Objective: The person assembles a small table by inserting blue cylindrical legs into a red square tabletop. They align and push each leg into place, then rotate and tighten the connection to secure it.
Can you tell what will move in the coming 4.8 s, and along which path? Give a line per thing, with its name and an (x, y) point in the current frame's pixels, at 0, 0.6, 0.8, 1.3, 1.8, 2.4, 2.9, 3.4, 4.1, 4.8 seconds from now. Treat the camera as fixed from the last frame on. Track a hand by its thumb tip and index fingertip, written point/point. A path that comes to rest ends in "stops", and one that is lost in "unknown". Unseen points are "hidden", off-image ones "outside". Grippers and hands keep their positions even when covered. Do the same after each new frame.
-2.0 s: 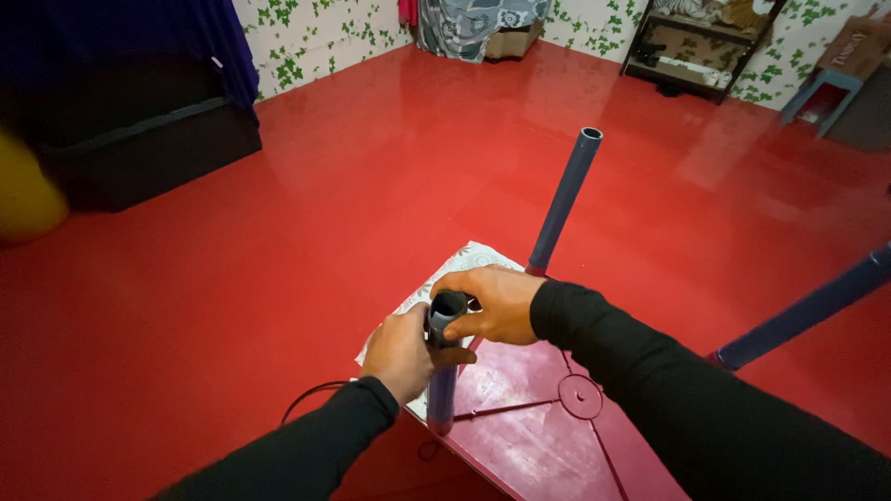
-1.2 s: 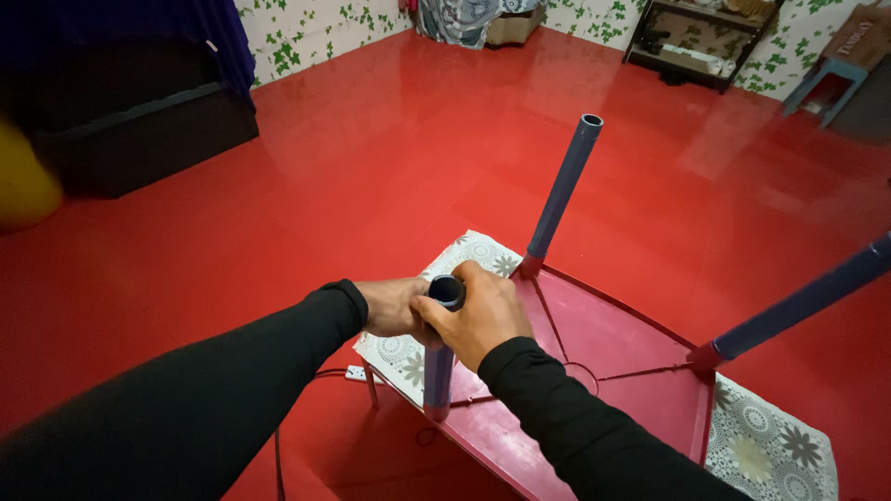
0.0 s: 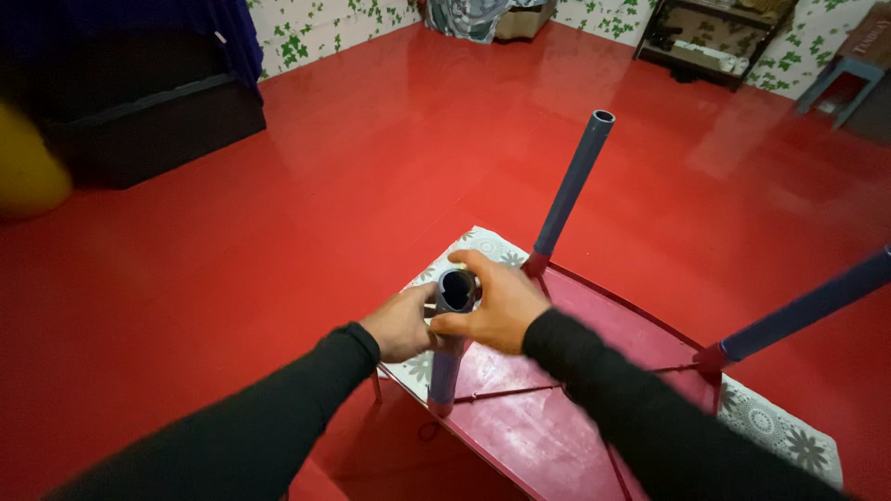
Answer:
left hand: (458, 349)/(453, 308) (447, 347)/(447, 338) (461, 342)/(463, 321) (486, 329)/(445, 313) (454, 362)/(461, 304) (446, 350)/(458, 335) (480, 335)/(448, 318) (437, 365)/(458, 311) (442, 347)/(454, 338) (471, 350)/(444, 313)
right hand: (439, 325)/(453, 257) (425, 310)/(462, 302) (428, 308)/(458, 293) (466, 319)/(446, 286) (434, 306)/(486, 230) (428, 304)/(453, 287) (462, 318)/(434, 284) (429, 314)/(479, 250) (426, 313)/(453, 292) (460, 332)/(436, 271)

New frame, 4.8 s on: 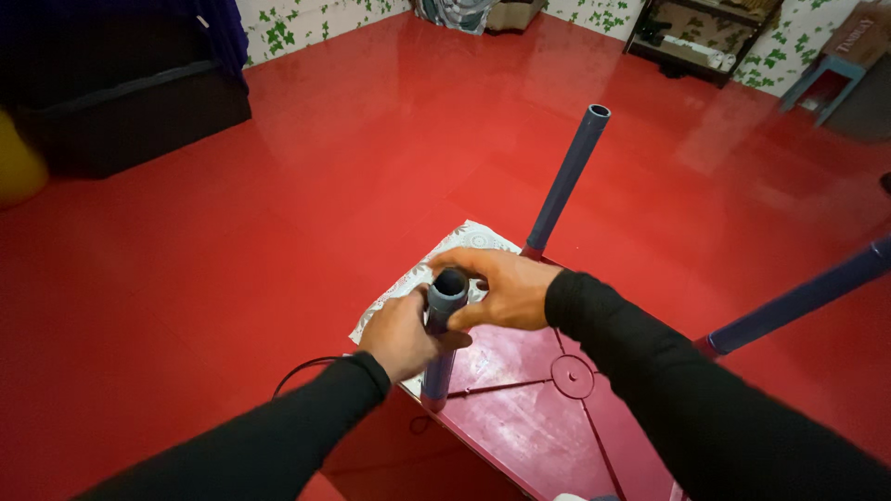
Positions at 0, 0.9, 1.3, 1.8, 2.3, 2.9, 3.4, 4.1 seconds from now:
left hand: (465, 344)/(438, 307) (456, 347)/(451, 320) (476, 349)/(437, 316) (432, 352)/(440, 341) (446, 350)/(449, 318) (464, 349)/(429, 317) (431, 353)/(451, 332) (467, 345)/(437, 327)
right hand: (455, 326)/(431, 265) (438, 310)/(443, 277) (461, 313)/(432, 279) (416, 307)/(455, 292) (436, 306)/(447, 274) (458, 325)/(436, 236) (418, 311)/(457, 279) (439, 321)/(424, 279)

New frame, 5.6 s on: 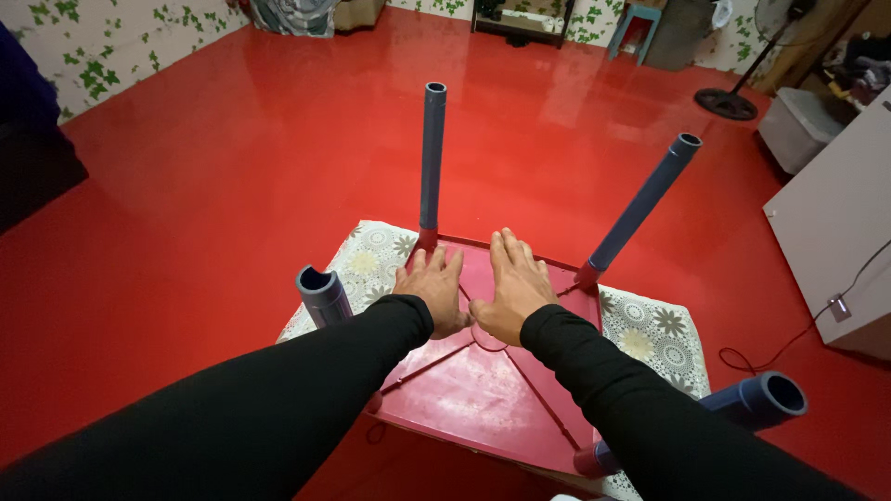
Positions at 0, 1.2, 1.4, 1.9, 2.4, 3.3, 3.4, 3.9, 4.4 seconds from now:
blue cylindrical table leg: (717, 413) (717, 413) (717, 413) (697, 430) (702, 441) (726, 431) (726, 432) (725, 423) (697, 435)
left hand: (471, 319)/(455, 250) (592, 411)/(606, 332) (618, 424)/(636, 354) (687, 443)/(692, 382) (712, 431)/(718, 407) (743, 440)/(708, 381) (735, 436)/(703, 392) (720, 426)/(701, 395) (692, 414)/(719, 398)
right hand: (479, 305)/(501, 235) (602, 404)/(664, 354) (633, 417)/(692, 379) (709, 417)/(790, 422) (713, 354)/(763, 366) (735, 424)/(717, 362) (732, 422)/(713, 363) (725, 413)/(725, 372) (706, 382)/(764, 394)

